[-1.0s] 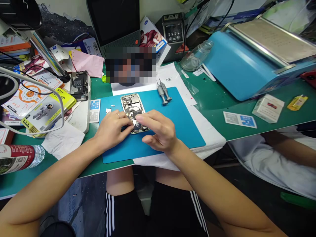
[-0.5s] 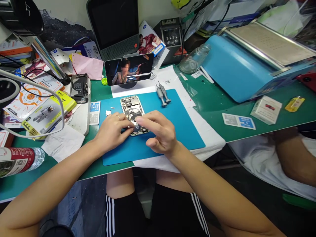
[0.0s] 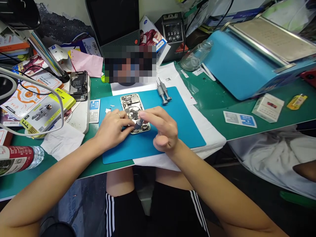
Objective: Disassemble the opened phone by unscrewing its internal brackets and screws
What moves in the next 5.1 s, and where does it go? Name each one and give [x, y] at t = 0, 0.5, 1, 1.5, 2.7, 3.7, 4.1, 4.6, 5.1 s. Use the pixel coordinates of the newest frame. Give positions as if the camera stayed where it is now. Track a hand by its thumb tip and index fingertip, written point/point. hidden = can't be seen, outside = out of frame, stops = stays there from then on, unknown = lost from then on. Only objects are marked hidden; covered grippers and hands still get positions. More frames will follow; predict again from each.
silver precision screwdriver: [140, 122] [139, 123] [139, 122] [138, 122] [136, 124] [136, 125] [135, 126] [151, 139] [173, 157]
left hand: [133, 126]/[135, 128] [133, 126]/[134, 129] [133, 126]/[134, 128] [133, 125]/[133, 128] [133, 125]/[132, 128] [134, 125]/[131, 129] [133, 124]/[130, 128] [134, 125]/[132, 126] [129, 117]/[130, 118]
right hand: [160, 146]/[140, 114] [144, 132]/[140, 116] [141, 126]/[137, 115] [141, 127]/[137, 115] [137, 126]/[132, 120] [138, 126]/[136, 119] [140, 128]/[138, 120] unknown

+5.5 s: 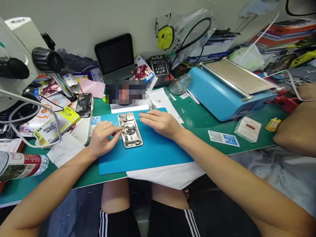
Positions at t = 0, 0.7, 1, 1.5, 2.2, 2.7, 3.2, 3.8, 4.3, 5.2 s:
silver precision screwdriver: [151, 140] [146, 118] [146, 118] [146, 118] [146, 118] [146, 118] [146, 118] [146, 118] [146, 118] hidden
dark gray precision screwdriver: [154, 106] [154, 106] [158, 112] [157, 115] [177, 110] [177, 108] [137, 121] [127, 126] [126, 128] [148, 110]
left hand: [121, 131]/[123, 131] [145, 174]/[145, 162] [142, 164]/[134, 149] [143, 165]/[134, 151] [143, 166]/[134, 152] [143, 167]/[135, 152] [144, 165]/[136, 151] [145, 166]/[137, 152] [147, 170]/[139, 155] [128, 131]/[128, 127]
right hand: [147, 119]/[139, 121] [164, 109]/[155, 108] [160, 115]/[153, 116] [158, 121]/[153, 120] [180, 103]/[174, 105] [168, 108]/[175, 94] [130, 128]/[130, 108] [121, 132]/[120, 118] [121, 134]/[116, 121] [138, 118]/[146, 96]

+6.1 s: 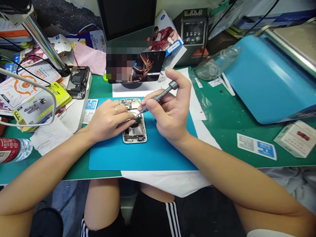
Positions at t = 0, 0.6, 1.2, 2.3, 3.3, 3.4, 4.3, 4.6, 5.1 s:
dark gray precision screwdriver: [159, 97] [160, 99] [159, 99] [148, 113] [142, 124] [141, 124] [138, 128] [136, 131] [135, 131]
left hand: [135, 121]/[132, 119] [133, 120]/[130, 120] [133, 121]/[131, 120] [126, 122]/[120, 126] [130, 134]/[115, 134] stops
right hand: [148, 105]/[164, 74] [147, 107]/[165, 76] [144, 109]/[164, 75] [141, 121]/[149, 98] [137, 130]/[134, 116] [137, 130]/[133, 117] [138, 132]/[129, 121] [140, 130]/[129, 126] [139, 131]/[128, 129]

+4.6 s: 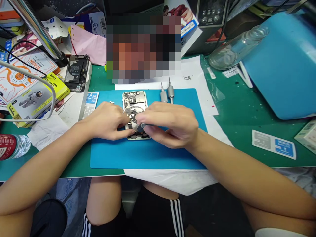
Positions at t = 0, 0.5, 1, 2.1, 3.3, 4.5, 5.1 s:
dark gray precision screwdriver: [141, 127] [141, 127] [143, 127] [139, 128] [137, 130] [133, 124] [162, 94]
left hand: [133, 129]/[117, 129] [134, 130]/[117, 129] [133, 129]/[117, 129] [132, 129]/[117, 130] [132, 129]/[116, 131] [118, 101]/[108, 114] [131, 117]/[133, 113]
right hand: [146, 125]/[133, 121] [144, 127]/[133, 125] [146, 129]/[136, 126] [143, 130]/[134, 127] [141, 130]/[131, 129] [132, 131]/[127, 124] [155, 102]/[169, 71]

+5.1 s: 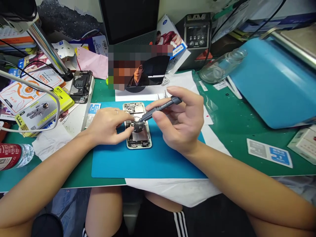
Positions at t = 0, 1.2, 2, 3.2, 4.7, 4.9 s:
left hand: [132, 127]/[134, 123] [135, 124]/[132, 126] [133, 121]/[131, 121] [132, 120]/[129, 121] [135, 121]/[131, 123] [132, 117]/[124, 127]

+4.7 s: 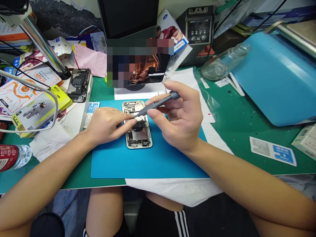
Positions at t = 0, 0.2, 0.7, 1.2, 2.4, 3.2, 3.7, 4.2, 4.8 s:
dark gray precision screwdriver: [157, 104] [157, 105] [157, 107] [156, 107] [136, 132] stops
left hand: [134, 120]/[131, 122] [131, 116]/[124, 126] [126, 135]/[114, 136] [126, 138]/[114, 138] [132, 148]/[113, 138] stops
right hand: [149, 114]/[162, 86] [150, 115]/[164, 85] [149, 116]/[164, 90] [150, 118]/[162, 89] [133, 140]/[130, 127] [134, 139]/[133, 125] [133, 139]/[130, 125] stops

